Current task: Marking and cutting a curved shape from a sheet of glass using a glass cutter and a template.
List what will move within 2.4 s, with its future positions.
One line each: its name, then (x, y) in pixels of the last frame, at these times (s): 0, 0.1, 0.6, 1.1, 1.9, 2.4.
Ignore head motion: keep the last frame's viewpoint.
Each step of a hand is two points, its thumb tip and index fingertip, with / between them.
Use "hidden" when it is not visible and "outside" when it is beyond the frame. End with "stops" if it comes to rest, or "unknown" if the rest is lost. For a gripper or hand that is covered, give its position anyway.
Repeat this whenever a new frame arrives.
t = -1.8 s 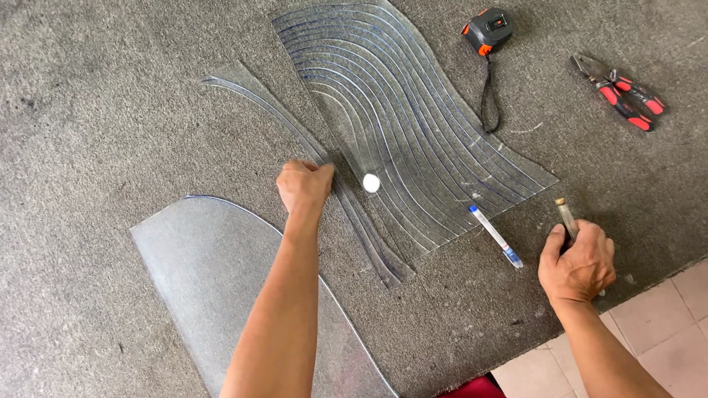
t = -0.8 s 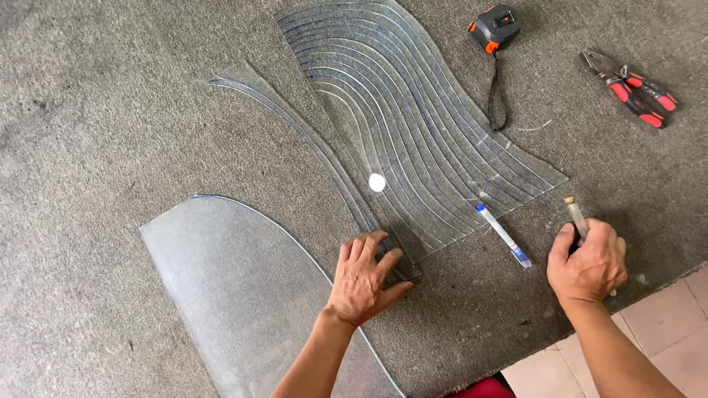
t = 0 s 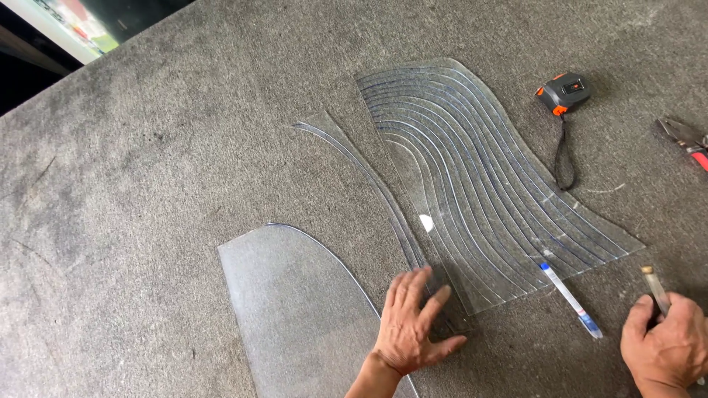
white and blue marker pen: (570, 298) (570, 298) (570, 298) (570, 298) (511, 310) outside
glass cutter with brass end: (663, 298) (663, 302) (661, 300) (672, 302) (591, 294) (591, 294)
left hand: (463, 338)/(450, 291) (441, 297)/(410, 255) (400, 213)/(370, 215) (395, 246)/(370, 235) outside outside/(211, 396)
right hand: (647, 317)/(660, 322) (649, 318)/(661, 323) (643, 311)/(660, 319) (660, 324)/(670, 330) (511, 328)/(529, 321) outside

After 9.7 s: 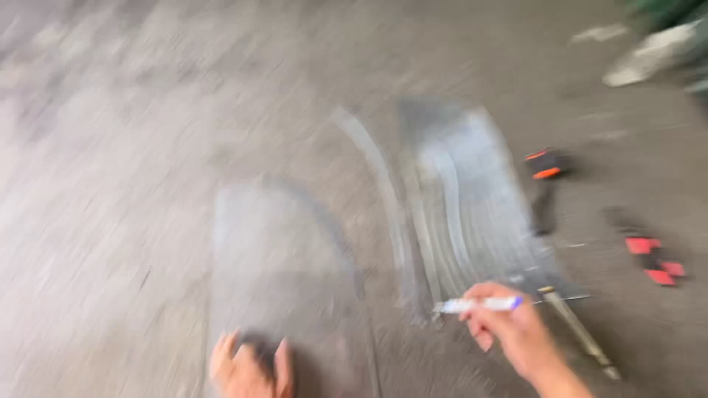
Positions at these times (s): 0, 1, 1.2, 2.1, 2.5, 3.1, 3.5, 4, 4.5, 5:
white and blue marker pen: (481, 305) (358, 256) (357, 254) (367, 276) (374, 300) (384, 320) (386, 324) (392, 350) (399, 384) outside
small blue marker cap: hidden (245, 388) (245, 386) (247, 380) (249, 376) (248, 373) (250, 370) (249, 366) (249, 360) (254, 352)
right hand: (466, 309)/(458, 309) (347, 261)/(344, 262) (348, 261)/(345, 263) (356, 284)/(355, 286) (364, 309)/(363, 311) (373, 327)/(369, 327) (374, 330)/(372, 329) (380, 356)/(377, 356) (386, 394)/(382, 393) outside

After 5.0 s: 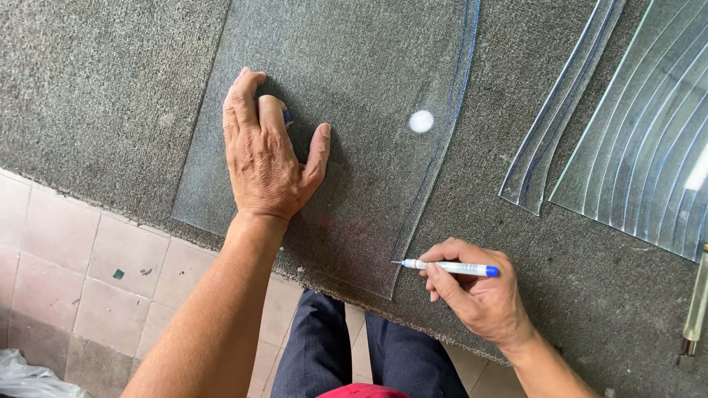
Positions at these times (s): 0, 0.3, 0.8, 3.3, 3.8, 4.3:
white and blue marker pen: (449, 268) (436, 303) (496, 288) (592, 218) hidden hidden
glass cutter with brass end: (698, 304) (698, 304) (698, 304) outside outside outside
small blue marker cap: (287, 116) (290, 114) hidden (580, 244) hidden hidden
left hand: (323, 124)/(280, 108) (325, 126)/(285, 109) (346, 169)/(352, 170) unknown
right hand: (428, 268)/(421, 264) (416, 305)/(413, 304) (497, 289)/(484, 281) outside outside outside

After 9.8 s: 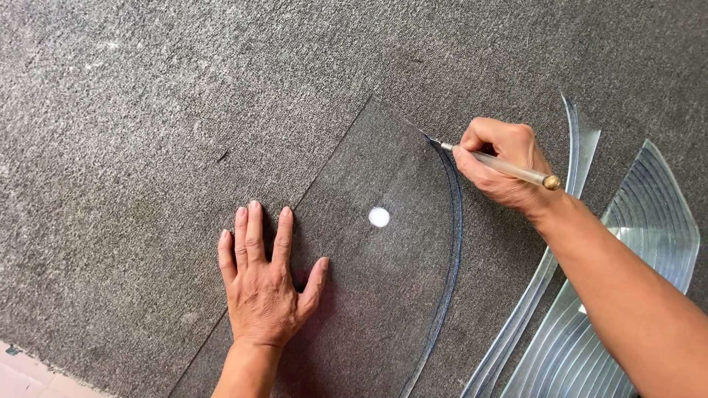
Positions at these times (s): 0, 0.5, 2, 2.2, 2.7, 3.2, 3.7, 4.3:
glass cutter with brass end: (498, 164) (498, 169) (501, 219) (499, 226) (495, 249) (491, 270) (488, 291) (478, 314)
left hand: (325, 260)/(284, 210) (326, 260)/(284, 211) (320, 253)/(278, 202) (317, 251)/(277, 202) (316, 248)/(276, 199) (316, 244)/(277, 194) (315, 242)/(277, 192) (318, 239)/(279, 188)
right hand: (456, 150)/(471, 157) (460, 152)/(474, 161) (467, 194)/(476, 207) (465, 201)/(474, 213) (464, 219)/(472, 234) (460, 238)/(469, 253) (458, 254)/(467, 272) (453, 272)/(459, 291)

